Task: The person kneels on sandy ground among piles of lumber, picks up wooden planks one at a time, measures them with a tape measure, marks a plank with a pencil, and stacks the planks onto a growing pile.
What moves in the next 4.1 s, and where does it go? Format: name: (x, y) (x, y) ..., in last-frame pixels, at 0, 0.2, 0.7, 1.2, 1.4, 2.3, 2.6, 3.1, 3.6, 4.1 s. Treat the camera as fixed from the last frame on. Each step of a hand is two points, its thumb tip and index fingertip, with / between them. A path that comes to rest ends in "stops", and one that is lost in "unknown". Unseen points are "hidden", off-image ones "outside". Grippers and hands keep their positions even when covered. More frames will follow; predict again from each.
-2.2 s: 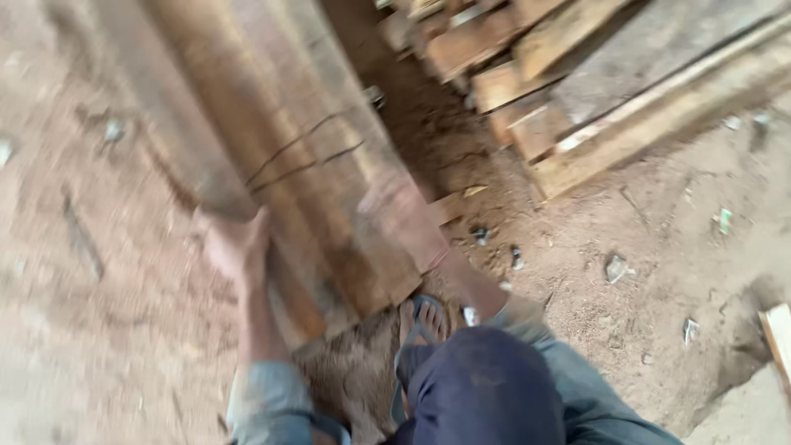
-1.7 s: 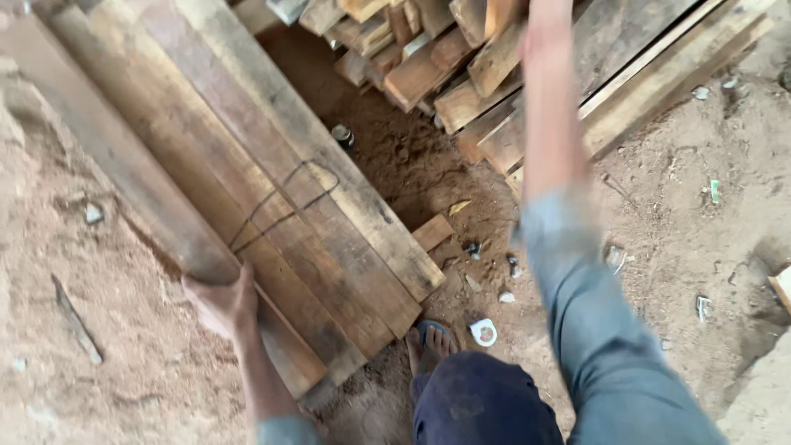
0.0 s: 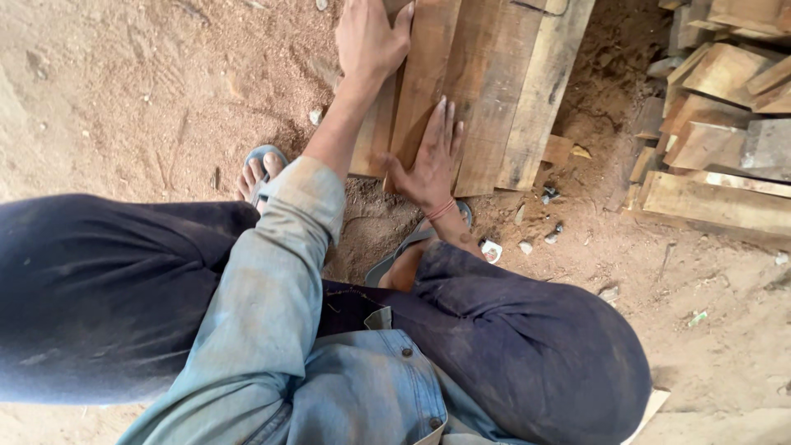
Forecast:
smooth brown plank: (374, 124) (375, 119) outside outside outside outside (387, 1) outside outside (439, 11)
tan plank with white patch: (423, 80) (424, 74) (427, 51) (449, 49) (439, 25) (431, 48) (428, 61) (443, 53) (389, 33) outside
left hand: (411, 2)/outside (412, 0)/outside outside outside (412, 3)/outside (422, 5)/outside (420, 4)/outside outside outside outside
right hand: (382, 153)/(442, 101) (375, 190)/(425, 123) (377, 176)/(418, 116) (428, 145)/(447, 110) (408, 160)/(441, 103) (372, 187)/(399, 129) (386, 199)/(392, 146) (393, 204)/(413, 142) (385, 115)/(411, 72) (405, 97)/(448, 25)

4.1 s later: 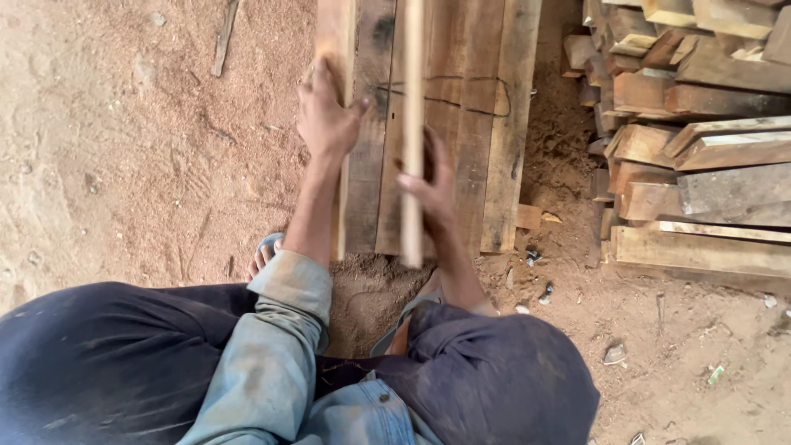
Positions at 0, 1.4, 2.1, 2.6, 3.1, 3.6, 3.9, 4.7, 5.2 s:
smooth brown plank: (414, 124) (406, 155) (400, 141) (412, 51) stops
tan plank with white patch: (334, 74) (372, 112) (368, 101) (364, 55) (367, 51) (363, 55) (373, 148) stops
reddish-brown plank with grey end: (737, 151) (737, 151) hidden hidden hidden (732, 205) (754, 220) (744, 324) (522, 180)
left hand: (365, 105)/(320, 61) (393, 107)/(345, 84) (384, 121)/(347, 100) (371, 105)/(345, 98) (371, 103)/(347, 95) (370, 101)/(340, 97) (416, 93)/(395, 76) (579, 380)/(589, 371) (525, 181)/(521, 179)
right hand: (392, 183)/(421, 131) (365, 270)/(395, 204) (377, 249)/(398, 193) unknown

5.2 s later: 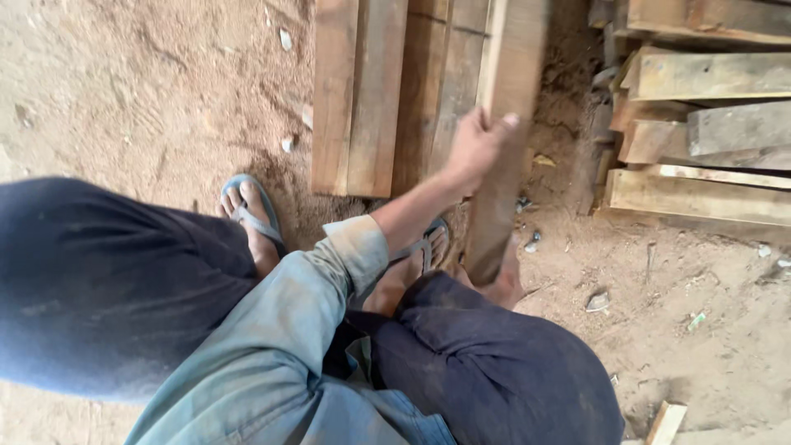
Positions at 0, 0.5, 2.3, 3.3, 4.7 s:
tan plank with white patch: (334, 93) (334, 93) outside outside outside
reddish-brown plank with grey end: (509, 111) (443, 77) outside stops
weathered grey plank: (742, 129) (742, 129) hidden (729, 336) (473, 70)
pale plank with nail holes: (714, 77) (714, 77) (714, 77) (654, 121) (685, 115)
left hand: (517, 116)/(514, 116) (400, 26)/(388, 6) (353, 28)/outside (547, 145)/(554, 102) (361, 7)/outside
right hand: (457, 269)/(504, 239) (406, 188)/(453, 148) unknown

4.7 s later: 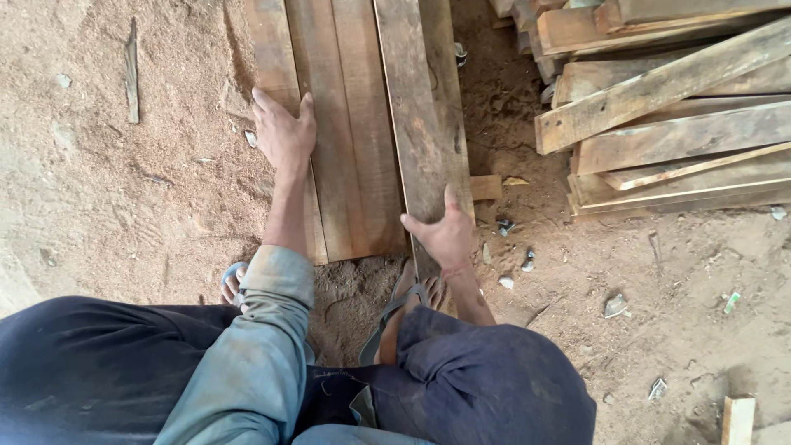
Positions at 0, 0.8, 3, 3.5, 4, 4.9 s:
tan plank with white patch: (282, 93) (285, 114) (273, 50) (271, 32) (276, 24) (276, 49)
weathered grey plank: (414, 124) (415, 147) (410, 106) stops
left hand: (306, 94)/(246, 84) (301, 99)/(246, 94) (283, 103)/(249, 97) (280, 109)/(242, 101) (284, 104)/(249, 94) (289, 97)/(250, 87)
right hand: (405, 223)/(451, 191) (399, 270)/(418, 217) unknown

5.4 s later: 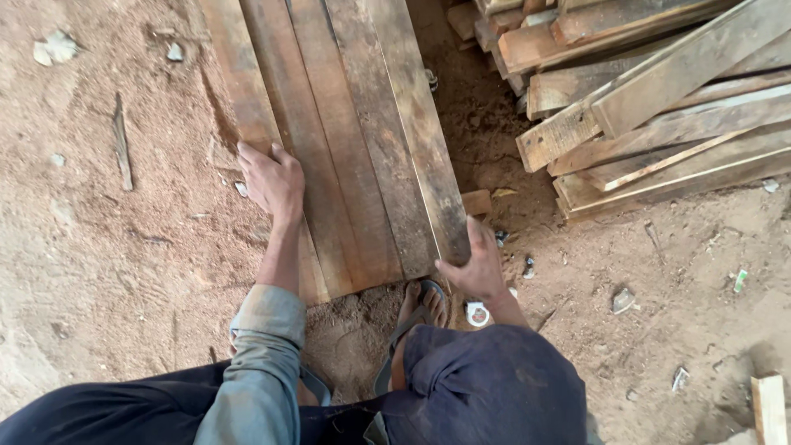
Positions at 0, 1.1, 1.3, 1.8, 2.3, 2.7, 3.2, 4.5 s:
tan plank with white patch: (256, 124) (278, 174) (274, 171) (263, 147) (288, 205) stops
pale plank with dark stains: (423, 130) (431, 168) (431, 159) (431, 148) (440, 205) stops
white tape measure: (478, 314) (478, 314) (478, 314) (478, 314) (478, 314) (478, 314) (482, 319) (476, 172)
left hand: (277, 147)/(240, 144) (287, 162)/(233, 133) (250, 140)/(232, 112) (270, 133)/(229, 104) (262, 159)/(220, 135) (245, 163)/(237, 166) (429, 258)/(432, 239) (279, 225)/(263, 240)
right hand: (439, 261)/(473, 211) (440, 288)/(456, 216) (437, 159)/(454, 122) (415, 120)/(435, 92) (520, 272)/(530, 258) (499, 340)/(517, 316) (466, 325)/(476, 309) (471, 176)/(475, 175)

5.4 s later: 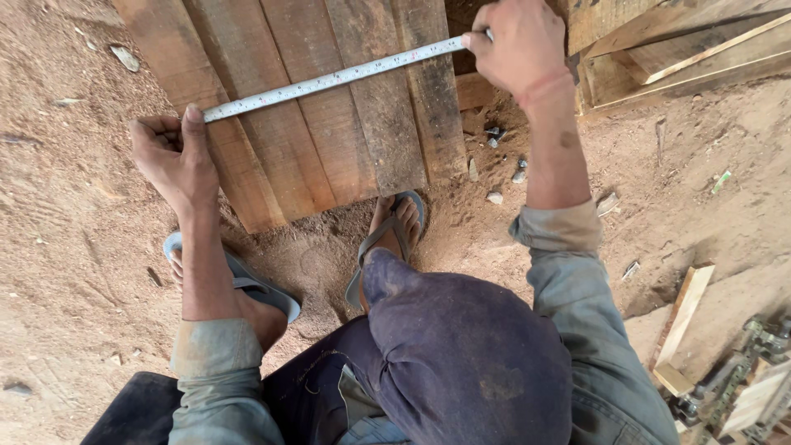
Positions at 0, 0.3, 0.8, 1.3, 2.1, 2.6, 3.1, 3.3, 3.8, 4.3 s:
tan plank with white patch: (198, 99) (198, 99) (198, 99) (198, 99) (198, 99) (198, 99) (198, 99) (198, 99) (198, 99) outside
pale plank with dark stains: (433, 89) (433, 89) (433, 89) outside outside outside outside outside outside outside
grey-beige plank: outside outside outside outside outside outside (736, 139) (762, 179) (479, 14) outside
white tape measure: (480, 40) (479, 154) (458, 208) (462, 217) stops
left hand: (193, 105)/(177, 129) (303, 146)/(290, 137) (446, 160)/(434, 152) (428, 106)/(418, 95) (408, 80)/(395, 75) (421, 112)/(407, 70) (424, 65)/(420, 4) (611, 5)/outside outside outside
right hand: (471, 37)/(479, 37) (453, 162)/(460, 153) (448, 191)/(465, 176) (407, 186)/(440, 98) (421, 207)/(463, 117) outside (642, 225)/(635, 170) (606, 226)/(653, 192) (463, 176)/(515, 109) (409, 107)/(467, 39)

